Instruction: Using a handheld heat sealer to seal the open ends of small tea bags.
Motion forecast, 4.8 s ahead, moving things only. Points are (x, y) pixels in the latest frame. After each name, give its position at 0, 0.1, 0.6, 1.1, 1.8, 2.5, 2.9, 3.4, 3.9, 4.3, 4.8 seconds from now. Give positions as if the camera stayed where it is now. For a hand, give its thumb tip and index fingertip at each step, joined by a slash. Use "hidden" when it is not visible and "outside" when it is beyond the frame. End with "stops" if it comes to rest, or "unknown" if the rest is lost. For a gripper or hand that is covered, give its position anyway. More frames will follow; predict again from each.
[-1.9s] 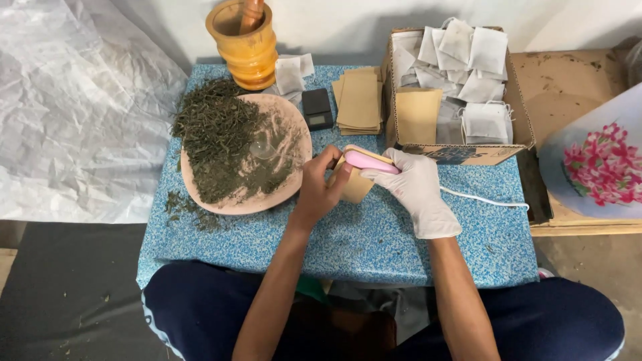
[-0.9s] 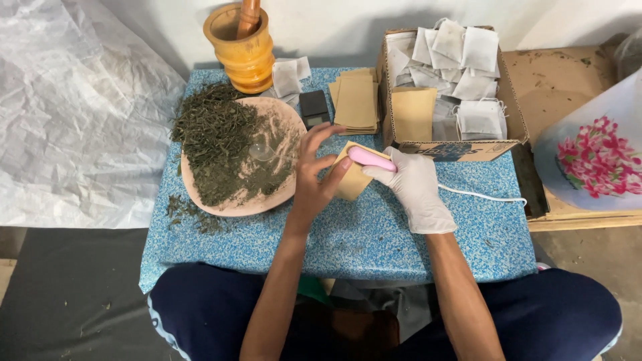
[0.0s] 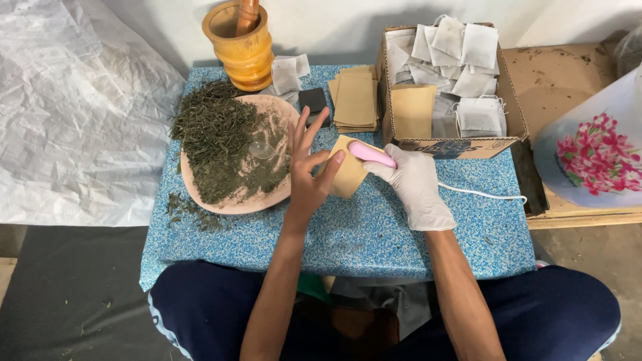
pink handheld heat sealer: (373, 154) (373, 155) (377, 153) (386, 148) (379, 149) (384, 150) (385, 148) (386, 141) (371, 153) (372, 155) (366, 164)
brown paper pouch: (348, 169) (348, 169) (333, 161) (342, 169) (352, 176) (349, 167) (356, 155) (349, 160) (354, 169) (355, 171) (354, 180)
left hand: (346, 152)/(343, 166) (346, 151)/(343, 166) (322, 146)/(327, 161) (331, 149)/(338, 145) (350, 159)/(347, 132) (334, 153)/(322, 125) (371, 171)/(365, 159) (334, 147)/(337, 148) (343, 151)/(344, 154) (347, 154)/(346, 155) (364, 168)/(349, 159)
right hand: (364, 169)/(387, 167) (364, 169)/(387, 166) (367, 166)/(388, 163) (376, 167)/(392, 154) (377, 157)/(375, 150) (386, 155)/(379, 165) (388, 151)/(386, 168) (384, 148)/(374, 136) (362, 170)/(373, 151) (363, 167)/(373, 153) (357, 179)/(365, 166)

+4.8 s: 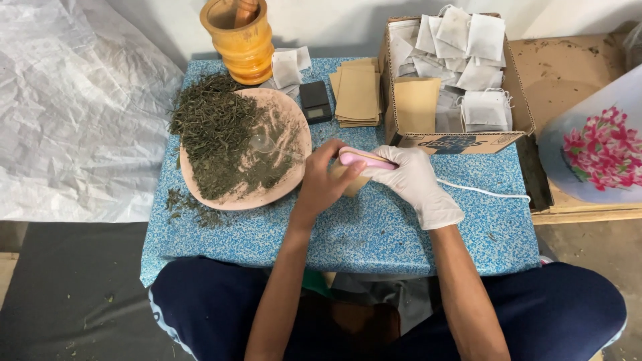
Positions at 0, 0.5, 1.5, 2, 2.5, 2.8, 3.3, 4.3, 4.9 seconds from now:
pink handheld heat sealer: (367, 159) (365, 162) (364, 162) (373, 154) (373, 153) (374, 153) stops
left hand: (366, 165)/(350, 154) (364, 159)/(351, 167) (362, 161)/(357, 163) (358, 158)/(358, 161) (354, 153)/(350, 164) (353, 152)/(352, 160) (353, 152)/(352, 160) stops
right hand: (359, 175)/(367, 161) (360, 175)/(367, 164) (384, 144)/(390, 167) (399, 138)/(393, 160) (399, 138)/(392, 157) (399, 138)/(393, 156) (401, 137)/(394, 156) stops

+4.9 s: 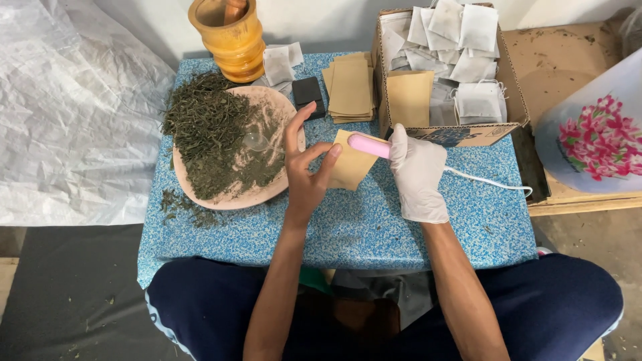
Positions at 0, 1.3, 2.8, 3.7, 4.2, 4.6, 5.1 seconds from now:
pink handheld heat sealer: (373, 146) (374, 146) (379, 144) (382, 143) (388, 141) (386, 142) (368, 148)
brown paper pouch: (350, 161) (349, 161) (341, 157) (335, 154) (310, 150) (338, 158) (354, 165)
left hand: (340, 147)/(340, 157) (336, 146)/(337, 157) (327, 141)/(329, 155) (318, 138)/(323, 149) (292, 134)/(302, 142) (321, 140)/(331, 151) (343, 147)/(349, 153)
right hand: (396, 130)/(392, 153) (397, 129)/(396, 155) (404, 128)/(398, 152) (406, 128)/(398, 152) (417, 128)/(400, 147) (401, 135)/(404, 143) (370, 152)/(385, 152)

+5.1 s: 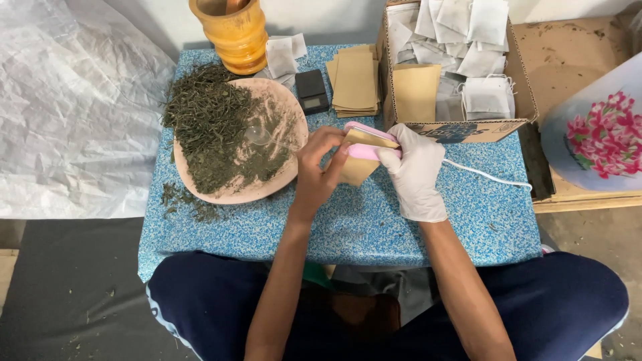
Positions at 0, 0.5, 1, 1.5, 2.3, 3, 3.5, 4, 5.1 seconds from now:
pink handheld heat sealer: (373, 143) (373, 144) (360, 159) (361, 157) (371, 148) (373, 146) stops
brown paper pouch: (359, 160) (359, 161) (355, 179) (355, 178) (359, 170) (360, 163) (360, 163) (359, 163) (353, 161)
left hand: (348, 142)/(354, 148) (352, 145)/(358, 148) (366, 163)/(352, 156) (366, 156)/(348, 166) (355, 153)/(352, 160) (351, 146)/(352, 154) (351, 148)/(353, 153) (349, 148)/(352, 152) (344, 146)/(346, 152)
right hand: (375, 147)/(390, 147) (383, 136)/(393, 151) (364, 149)/(377, 165) (377, 139)/(381, 159) (394, 133)/(391, 153) (395, 130)/(394, 149) stops

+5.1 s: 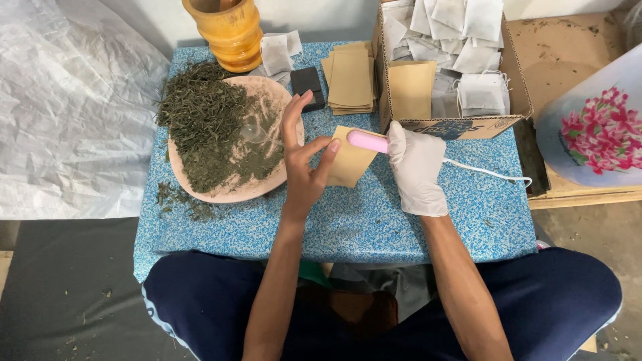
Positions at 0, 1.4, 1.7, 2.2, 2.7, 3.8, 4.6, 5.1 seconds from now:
pink handheld heat sealer: (372, 142) (375, 141) (378, 140) (380, 138) (381, 139) (389, 141) (383, 149) (378, 141)
brown paper pouch: (349, 158) (344, 156) (342, 156) (338, 154) (336, 152) (327, 160) (335, 171) (348, 154)
left hand: (340, 143)/(341, 149) (330, 137)/(334, 146) (328, 136)/(331, 147) (323, 135)/(327, 147) (318, 134)/(323, 147) (321, 138)/(336, 133) (315, 148)/(350, 140) (352, 148)/(349, 148)
right hand: (393, 127)/(394, 148) (398, 125)/(396, 149) (398, 124)/(396, 148) (402, 123)/(396, 147) (404, 123)/(397, 147) (412, 125)/(399, 141) (398, 135)/(398, 151) (394, 125)/(404, 150)

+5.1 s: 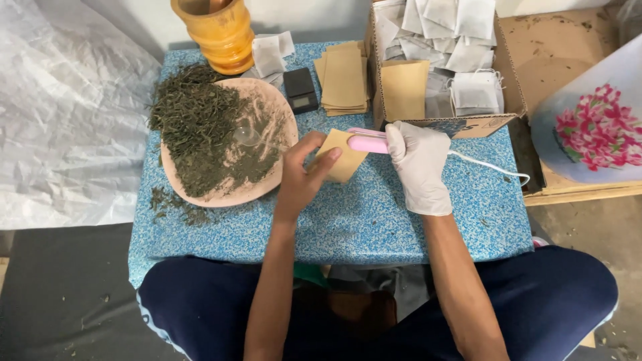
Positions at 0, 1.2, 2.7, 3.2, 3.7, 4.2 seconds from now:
pink handheld heat sealer: (372, 142) (356, 156) (366, 147) (367, 146) (369, 145) (371, 143)
brown paper pouch: (341, 156) (346, 169) (346, 160) (344, 160) (340, 158) (333, 154)
left hand: (345, 150)/(342, 149) (355, 160)/(347, 156) (344, 150)/(332, 163) (340, 149)/(331, 161) (335, 148)/(329, 158) (326, 144)/(321, 155)
right hand: (388, 125)/(398, 151) (369, 136)/(376, 149) (386, 127)/(387, 151) (387, 128)/(388, 153) stops

